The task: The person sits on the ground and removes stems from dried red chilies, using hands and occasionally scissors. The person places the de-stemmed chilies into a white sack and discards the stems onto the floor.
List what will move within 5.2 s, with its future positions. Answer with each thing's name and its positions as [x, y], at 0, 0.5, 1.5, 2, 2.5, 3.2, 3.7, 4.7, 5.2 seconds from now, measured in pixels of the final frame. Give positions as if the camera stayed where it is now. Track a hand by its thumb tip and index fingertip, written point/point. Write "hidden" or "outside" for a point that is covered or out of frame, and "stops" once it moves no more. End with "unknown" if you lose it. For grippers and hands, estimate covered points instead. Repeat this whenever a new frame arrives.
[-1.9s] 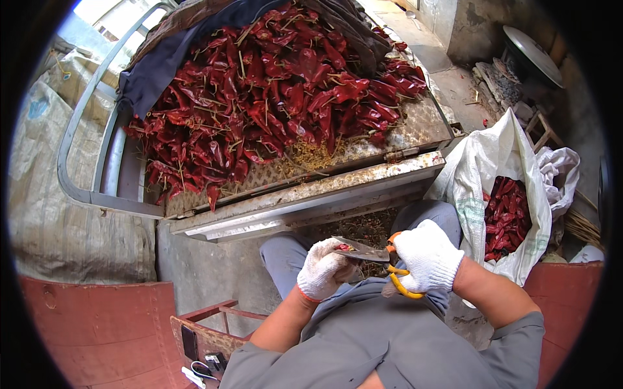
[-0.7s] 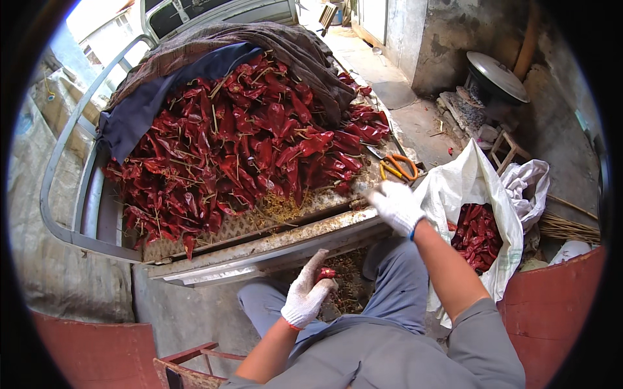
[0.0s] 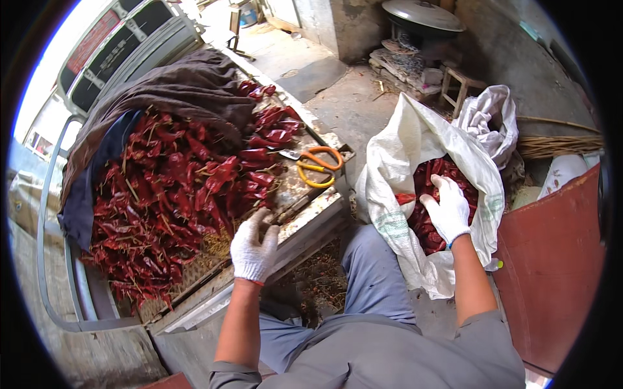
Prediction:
small dried red chili: [405, 198] [396, 209] hidden hidden hidden hidden hidden hidden hidden
dried red chili: hidden [267, 189] [220, 217] [286, 249] [294, 282] [294, 282] [298, 290] [318, 289] [450, 202]
long forked chili stem: hidden hidden [211, 194] [272, 249] [277, 276] [272, 276] [265, 279] hidden hidden
left hand: [272, 229]/[262, 212] [272, 198]/[263, 182] [210, 208]/[208, 206] [277, 256]/[271, 245] [279, 280]/[283, 276] [278, 284]/[277, 278] [271, 283]/[280, 287] [289, 288]/[277, 279] [289, 288]/[281, 273]
right hand: [430, 194]/[436, 179] [401, 212]/[400, 206] [375, 215]/[377, 193] [289, 265]/[287, 248] [289, 300]/[296, 285] [291, 299]/[291, 285] [292, 306]/[290, 294] [307, 303]/[306, 300] [443, 202]/[447, 189]

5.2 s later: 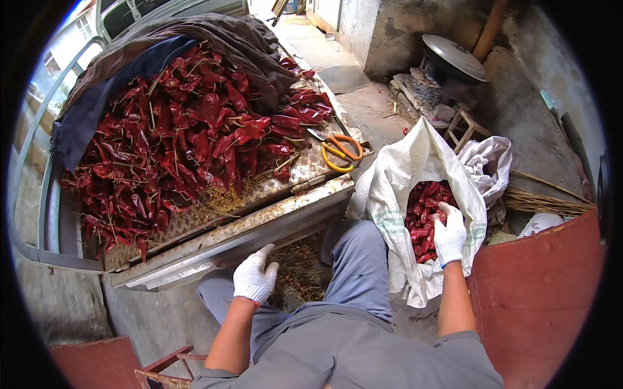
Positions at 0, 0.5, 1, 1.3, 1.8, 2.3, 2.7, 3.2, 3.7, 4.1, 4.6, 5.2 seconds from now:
orange and yellow scissors: [332, 147] [332, 147] [329, 149] [336, 161] [350, 203] [328, 270] [324, 271] [320, 273] [317, 279] [322, 280] [350, 174] [331, 152]
dried red chili: [441, 217] [341, 250] [295, 259] [305, 257] [294, 260] [289, 262] [282, 263] [275, 268] [276, 266] [282, 267] [286, 263] [277, 265]
left hand: [274, 266]/[269, 249] [329, 259]/[326, 243] [294, 266]/[295, 256] [301, 267]/[306, 251] [294, 263]/[302, 255] [290, 269]/[296, 258] [284, 270]/[288, 270] [278, 278]/[281, 275] [279, 278]/[286, 271] [289, 278]/[295, 271] [287, 271]/[293, 262] [285, 275]/[283, 260]
right hand: [435, 216]/[440, 205] [323, 257]/[316, 234] [343, 153]/[343, 148] [350, 168]/[355, 161] [347, 225]/[351, 213] [331, 285]/[336, 267] [337, 287]/[334, 260] [331, 293]/[327, 261] [326, 294]/[325, 272] [327, 295]/[329, 277] [355, 183]/[371, 179] [284, 178]/[295, 169]

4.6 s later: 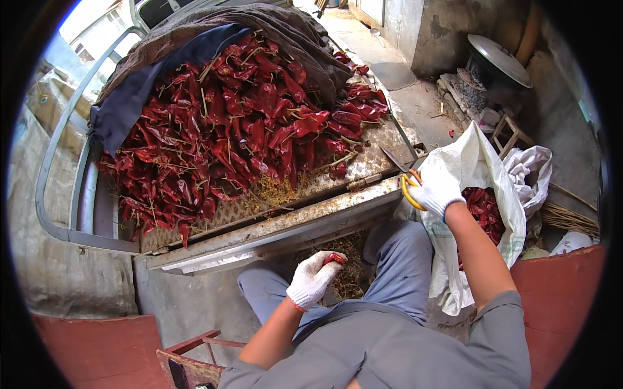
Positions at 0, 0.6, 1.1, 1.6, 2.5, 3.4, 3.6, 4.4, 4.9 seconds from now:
orange and yellow scissors: [406, 175] [390, 151] stops
dried red chili: [335, 259] [325, 259] [321, 237] [325, 249] [311, 257] [397, 237] hidden hidden hidden
dried red chili: [339, 170] [341, 166] [342, 234] [335, 247] [328, 267] [406, 245] hidden hidden hidden
dried red chili: hidden hidden hidden hidden hidden hidden hidden [323, 194] [326, 226]
left hand: [336, 266]/[342, 258] [332, 270]/[332, 255] [339, 237]/[337, 227] [340, 252]/[337, 243] [322, 255]/[321, 267] [369, 251]/[360, 217] [308, 193]/[293, 171] [327, 219]/[329, 207] [315, 222]/[316, 225]
right hand: [409, 184]/[423, 181] [340, 173]/[351, 165] [351, 239]/[351, 231] [334, 252]/[337, 245] [337, 266]/[347, 278] [396, 249]/[394, 240] [477, 212]/[485, 199] [329, 194]/[320, 201] [317, 241]/[322, 235]

